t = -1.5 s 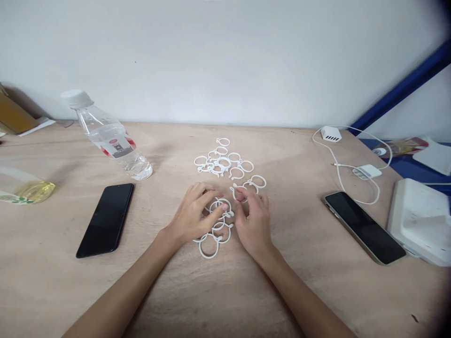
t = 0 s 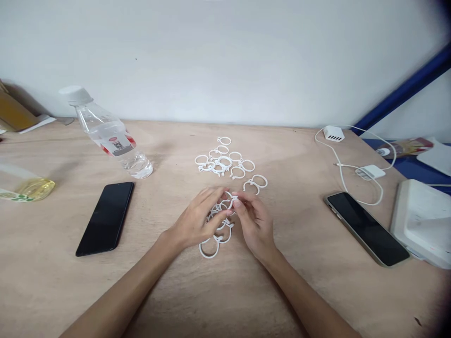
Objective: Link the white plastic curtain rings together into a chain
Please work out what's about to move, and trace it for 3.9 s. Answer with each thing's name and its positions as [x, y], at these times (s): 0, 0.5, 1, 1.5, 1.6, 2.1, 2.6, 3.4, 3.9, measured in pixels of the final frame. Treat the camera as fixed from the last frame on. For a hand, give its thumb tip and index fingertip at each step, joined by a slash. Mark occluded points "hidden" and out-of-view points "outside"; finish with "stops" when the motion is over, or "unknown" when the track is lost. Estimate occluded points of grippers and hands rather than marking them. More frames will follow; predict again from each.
white plastic curtain ring: [227, 201] [227, 203] [230, 211] [230, 211] [230, 211] hidden hidden hidden hidden
white plastic curtain ring: [251, 189] [251, 189] [242, 190] [240, 185] [240, 185] [240, 191] [240, 191] [261, 188] [222, 201]
white plastic curtain ring: [259, 181] [259, 181] [245, 188] [248, 188] [247, 186] [246, 186] [243, 187] [256, 188] [264, 189]
left hand: [229, 211]/[232, 191] [225, 209]/[228, 192] [222, 204]/[225, 187] [226, 206]/[229, 189] [225, 205]/[229, 189] [233, 201]/[241, 198] [237, 201]/[239, 199] [255, 203]/[252, 177] [225, 209]/[228, 190]
right hand: [235, 201]/[231, 194] [238, 199]/[232, 194] [241, 195]/[239, 196] [248, 190]/[246, 192] [248, 192]/[245, 193] [243, 198]/[235, 198] [243, 197]/[239, 200] [260, 191]/[261, 193] [231, 207]/[228, 205]

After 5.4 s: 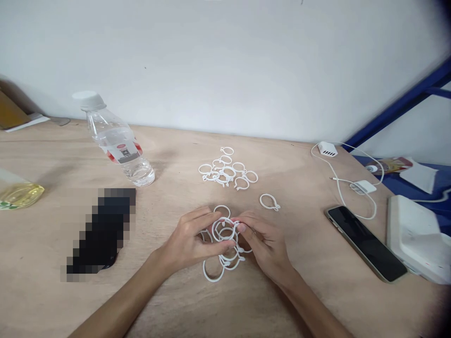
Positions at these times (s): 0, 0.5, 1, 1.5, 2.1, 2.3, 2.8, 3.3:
white plastic curtain ring: [268, 201] [268, 200] [243, 205] [221, 224] [222, 227] [223, 225] hidden hidden
white plastic curtain ring: [242, 182] [242, 182] [242, 182] [242, 182] [242, 182] [242, 182] [241, 185] [220, 213]
left hand: [233, 241]/[226, 224] [222, 221]/[223, 204] [224, 222]/[224, 200] [227, 233]/[230, 213] [223, 233]/[231, 219] [224, 232]/[231, 215] [211, 234]/[231, 218] [226, 231]/[222, 199]
right hand: [239, 224]/[227, 221] [266, 203]/[268, 194] [252, 211]/[248, 206] [239, 230]/[236, 215] [237, 224]/[231, 224] [240, 218]/[234, 218] [244, 191]/[233, 187] [225, 212]/[225, 207]

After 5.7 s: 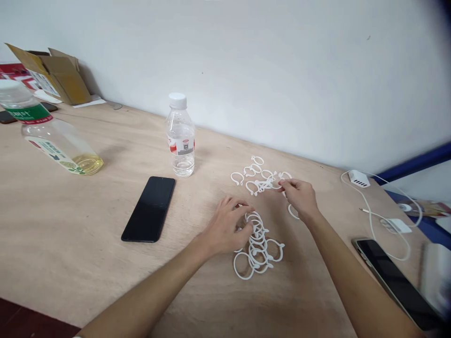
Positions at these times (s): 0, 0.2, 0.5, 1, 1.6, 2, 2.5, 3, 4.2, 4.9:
white plastic curtain ring: [271, 184] [271, 186] [271, 190] [279, 205] [295, 210] [271, 207] [253, 209] [253, 216] hidden hidden
white plastic curtain ring: hidden hidden hidden hidden [296, 224] [296, 224] [296, 224] [296, 224] [297, 224] [255, 220]
left hand: [250, 223]/[257, 212] [251, 223]/[257, 212] [251, 223]/[257, 212] [252, 222]/[257, 212] [252, 222]/[257, 214] [256, 219]/[256, 212] [256, 222]/[254, 199] [256, 223]/[257, 207] [265, 236]/[265, 216] [258, 217]/[254, 222]

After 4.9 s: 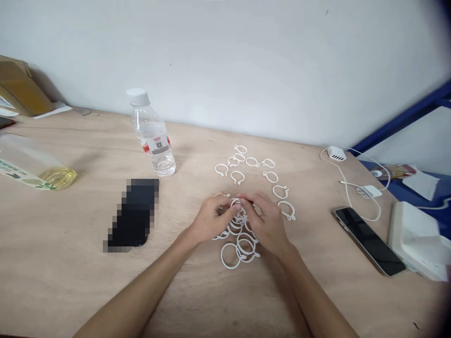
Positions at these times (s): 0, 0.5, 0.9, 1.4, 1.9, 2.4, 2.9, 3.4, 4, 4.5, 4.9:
white plastic curtain ring: [237, 177] [237, 177] [237, 177] [237, 177] [239, 179] [230, 200] [229, 201] [227, 209] hidden hidden hidden
white plastic curtain ring: [285, 209] [285, 209] [285, 209] [285, 209] [285, 209] [285, 209] [285, 209] [285, 209] [288, 207] [265, 200] [238, 206]
left hand: [240, 204]/[238, 209] [234, 198]/[233, 209] [242, 207]/[242, 201] [239, 209]/[238, 191] [236, 201]/[234, 183] [241, 204]/[238, 201] [243, 206]/[236, 204] [239, 208]/[236, 209] [245, 219]/[240, 206] [242, 209]/[243, 197] [244, 212]/[241, 199]
right hand: [245, 200]/[238, 198] [243, 208]/[241, 201] [244, 203]/[241, 206] [239, 184]/[241, 186] [242, 187]/[242, 187] [244, 203]/[240, 202] [244, 202]/[237, 201] [243, 205]/[237, 210] [280, 197]/[281, 195] [268, 208]/[269, 199] [245, 214]/[250, 203]

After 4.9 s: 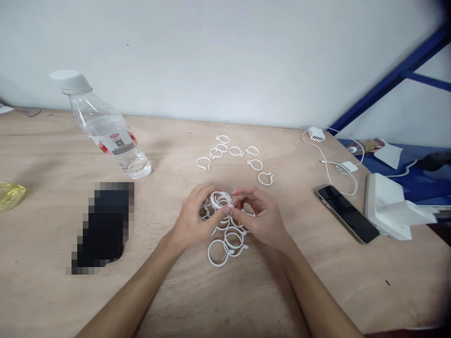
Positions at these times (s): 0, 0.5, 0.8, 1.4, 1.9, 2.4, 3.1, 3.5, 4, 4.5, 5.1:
white plastic curtain ring: [221, 200] [213, 204] [210, 208] hidden hidden hidden hidden hidden hidden hidden hidden
white plastic curtain ring: [265, 178] [265, 178] [265, 178] [265, 180] [217, 192] [212, 203] [215, 207] [217, 210] [219, 207] [217, 211] hidden
white plastic curtain ring: [256, 164] [256, 164] [256, 164] [256, 164] [256, 164] [256, 164] [256, 164] [256, 164] [256, 164] [256, 164] [250, 171]
left hand: [227, 206]/[223, 193] [225, 207]/[218, 205] [222, 206]/[216, 210] [223, 210]/[225, 196] [216, 197]/[221, 197] [213, 199]/[219, 203] [227, 209]/[228, 200] [226, 208]/[225, 210] [224, 205]/[223, 206] [223, 208]/[221, 211] [228, 209]/[229, 198]
right hand: [227, 208]/[232, 196] [228, 204]/[225, 199] [225, 206]/[223, 211] [265, 186]/[263, 184] [225, 204]/[218, 203] [222, 208]/[219, 201] [221, 201]/[222, 204] [224, 199]/[223, 201] [224, 198]/[222, 201] [233, 191]/[231, 197] [252, 176]/[249, 176]

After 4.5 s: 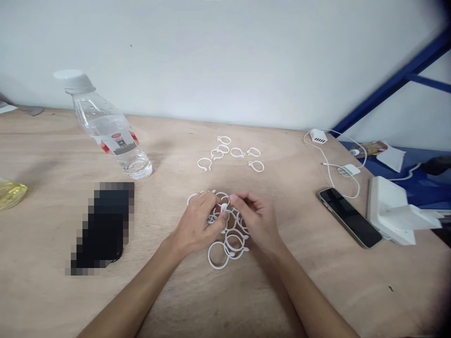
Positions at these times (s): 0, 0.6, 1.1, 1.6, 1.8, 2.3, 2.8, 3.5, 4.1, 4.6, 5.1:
white plastic curtain ring: [257, 166] [251, 172] [224, 196] [224, 206] [221, 207] hidden hidden hidden hidden hidden hidden
white plastic curtain ring: [204, 163] [204, 163] [204, 163] [204, 163] [204, 163] [204, 163] [204, 163] [216, 183] [220, 200] [218, 201] hidden
left hand: [224, 209]/[222, 213] [229, 210]/[230, 200] [225, 208]/[225, 188] [222, 210]/[230, 196] [222, 208]/[229, 198] [233, 219]/[232, 198] [222, 204]/[223, 197] [218, 199]/[207, 175] [226, 206]/[222, 193] [226, 206]/[221, 195] [228, 214]/[225, 192]
right hand: [234, 193]/[232, 199] [253, 178]/[250, 178] [228, 201]/[225, 208] [231, 197]/[224, 198] [231, 197]/[224, 201] [217, 174]/[218, 173] [212, 171]/[209, 170] [215, 185]/[215, 188] [230, 197]/[229, 198] [231, 195]/[226, 199] [217, 163]/[212, 158]

